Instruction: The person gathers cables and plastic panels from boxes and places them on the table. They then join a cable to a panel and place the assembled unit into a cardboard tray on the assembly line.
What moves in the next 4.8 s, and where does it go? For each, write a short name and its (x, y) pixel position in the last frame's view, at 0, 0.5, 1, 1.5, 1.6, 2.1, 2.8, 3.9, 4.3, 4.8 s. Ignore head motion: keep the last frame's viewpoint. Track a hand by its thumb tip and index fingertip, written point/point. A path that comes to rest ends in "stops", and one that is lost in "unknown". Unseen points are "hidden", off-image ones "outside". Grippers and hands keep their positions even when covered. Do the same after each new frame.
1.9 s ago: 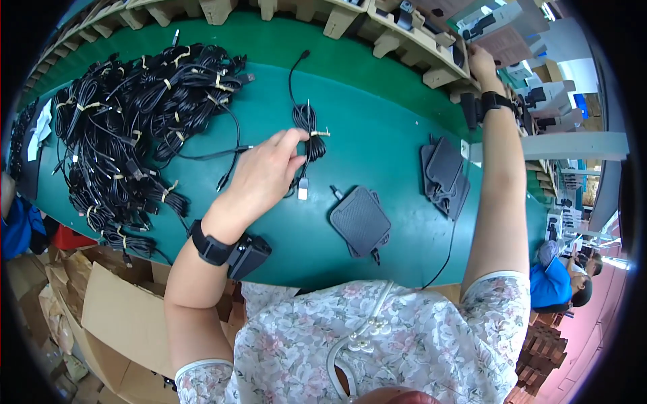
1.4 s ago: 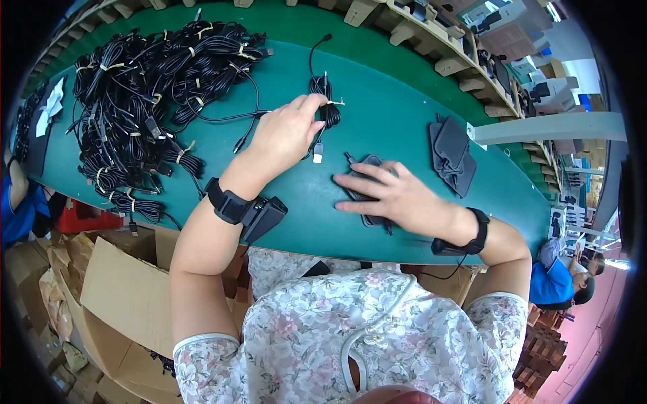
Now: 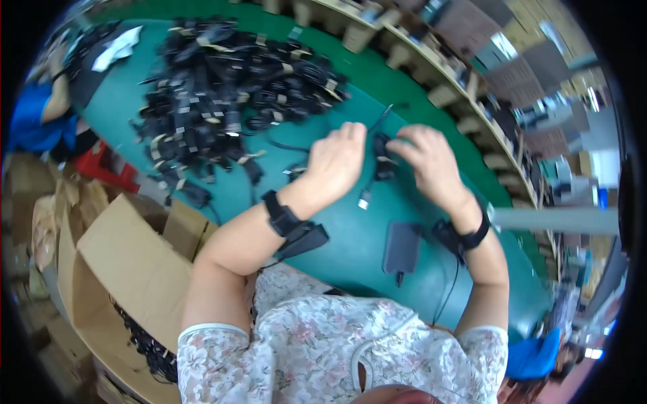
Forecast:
coiled black USB cable: (383, 157) (431, 147) (458, 153) (422, 182) (443, 180) (534, 135) hidden hidden hidden hidden
molded cardboard tray: hidden hidden hidden hidden hidden (411, 27) (411, 27) (413, 37) (426, 51) (458, 89)
left hand: (359, 151)/(362, 138) (400, 137)/(397, 108) (427, 201)/(425, 197) (416, 182)/(409, 189) (413, 187)/(408, 190) (397, 184)/(398, 186) (393, 180)/(396, 181) (385, 188)/(388, 182) (381, 189)/(385, 184) (376, 186)/(381, 182)
right hand: (420, 155)/(405, 142) (434, 156)/(427, 151) (477, 129)/(460, 127) (425, 185)/(426, 171) (446, 181)/(449, 165) (535, 136)/(536, 133) (509, 117)/(507, 120) (424, 76)/(432, 64) (441, 105)/(451, 80) (478, 262)/(498, 249)

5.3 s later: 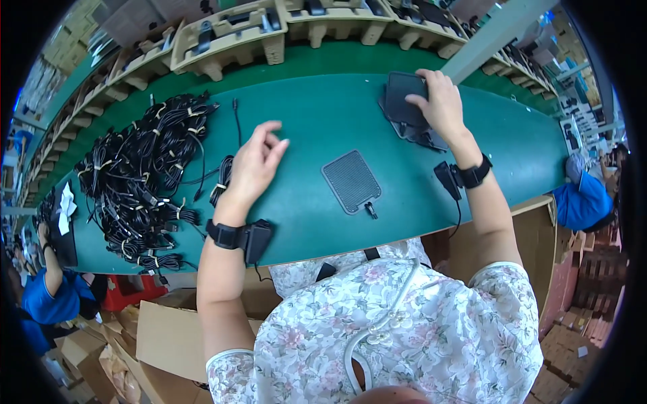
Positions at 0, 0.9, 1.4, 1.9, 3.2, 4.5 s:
black plastic panel: (404, 97) (363, 12) (362, 3) hidden outside outside
coiled black USB cable: (222, 181) (222, 181) (222, 181) hidden (290, 136) outside
left hand: (287, 147)/(278, 126) (285, 143)/(277, 118) (303, 158)/(310, 143) (244, 131)/(241, 127) (281, 130)/(288, 125) (281, 141)/(279, 123)
right hand: (408, 97)/(418, 72) outside (378, 0)/outside (252, 166)/(235, 157) (294, 143)/(273, 116) outside

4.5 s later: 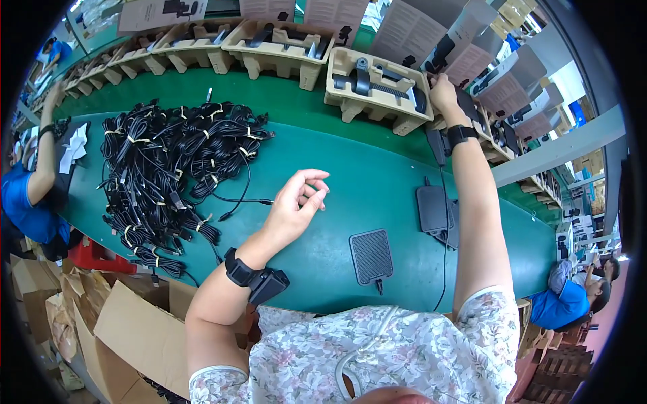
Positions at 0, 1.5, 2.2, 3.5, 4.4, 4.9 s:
black plastic panel: (433, 208) (350, 184) (418, 90) (440, 105) stops
coiled black USB cable: hidden hidden hidden (336, 148) (358, 137) (415, 91)
left hand: (323, 198)/(326, 181) (341, 208)/(341, 183) (334, 211)/(337, 197) (288, 157)/(280, 132) (305, 161)/(312, 159) (301, 167)/(298, 155)
right hand: (432, 82)/(438, 77) (366, 186)/(365, 177) (424, 80)/(422, 73) (340, 158)/(343, 160) (367, 142)/(354, 128) (420, 70)/(425, 80)

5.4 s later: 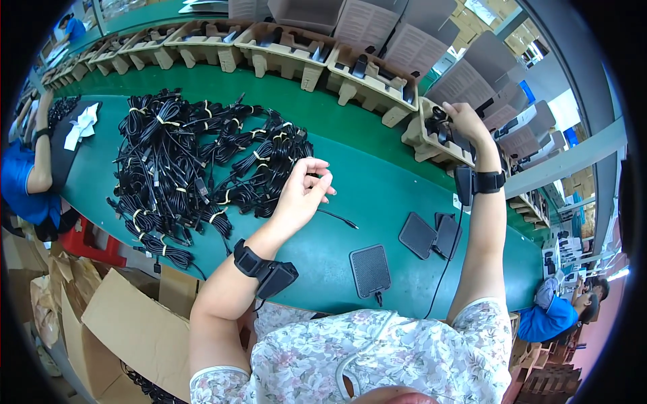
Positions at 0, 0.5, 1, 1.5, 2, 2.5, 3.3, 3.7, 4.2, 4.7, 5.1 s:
coiled black USB cable: (439, 122) (427, 107) hidden hidden hidden hidden hidden hidden hidden hidden hidden
black plastic panel: (370, 271) (370, 271) (370, 271) (370, 271) (370, 271) (370, 271) (370, 271) (375, 274) (413, 237) (443, 98) (429, 105)
molded cardboard tray: (440, 139) (443, 142) (434, 139) (451, 153) (441, 150) (452, 147) (459, 154) (459, 154) (459, 154) hidden hidden
left hand: (329, 176)/(326, 166) (330, 178)/(327, 166) (330, 178)/(327, 167) (308, 265)/(331, 271) (329, 278)/(326, 267) (328, 305)/(330, 295) (323, 280)/(316, 276) (331, 288)/(332, 279) (301, 284)/(301, 278) (267, 290)/(266, 286) (305, 298)/(300, 289)
right hand: (440, 102)/(444, 113) (425, 102)/(432, 107) (435, 117)/(442, 121) (429, 128)/(431, 113) (421, 127)/(428, 110) (438, 124)/(444, 107) (456, 132)/(462, 118) (371, 279)/(375, 245) (419, 241)/(417, 227) (451, 94)/(453, 96) (434, 107)/(444, 103)

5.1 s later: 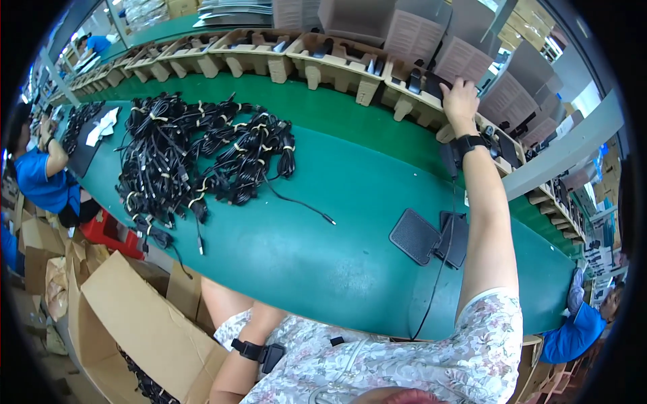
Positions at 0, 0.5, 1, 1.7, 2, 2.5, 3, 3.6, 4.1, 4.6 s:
black plastic panel: (438, 87) (523, 132) (523, 132) (523, 132) (523, 132) (523, 132) (523, 132) (523, 132) hidden hidden
bunch of black cables: hidden hidden hidden (156, 379) (107, 388) (35, 221) (214, 162) stops
coiled black USB cable: (286, 158) (286, 158) (286, 158) (286, 158) (286, 158) (303, 167) (415, 117) (389, 270) (507, 94) hidden
left hand: (288, 302)/(286, 292) (298, 312)/(282, 289) (49, 294)/(48, 267) (158, 378)/(147, 374) (81, 378)/(81, 378) unknown
right hand: (443, 89)/(455, 84) (430, 160)/(428, 151) (340, 247)/(329, 234) (308, 255)/(304, 253) (305, 256)/(300, 252) (304, 161)/(330, 159) (410, 98)/(399, 96) (401, 269)/(391, 236) (506, 95)/(510, 87) (481, 94)/(483, 92)

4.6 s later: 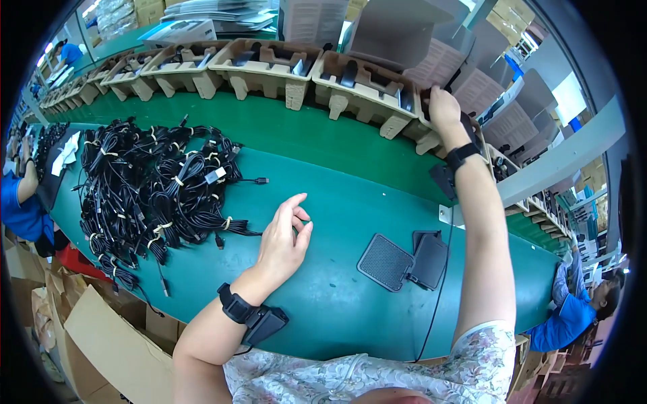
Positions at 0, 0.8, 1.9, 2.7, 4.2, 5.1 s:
black plastic panel: (386, 262) (386, 262) (409, 161) (431, 102) hidden hidden
coiled black USB cable: (228, 224) (228, 224) (228, 224) (228, 224) (228, 224) (252, 111)
left hand: (306, 227)/(304, 197) (300, 229)/(306, 211) (309, 225)/(313, 217) (310, 224)/(315, 219) (321, 217)/(325, 210) (315, 204)/(334, 187)
right hand: (430, 97)/(432, 95) (423, 102)/(426, 101) (423, 163)/(427, 168) (435, 95)/(441, 109) unknown

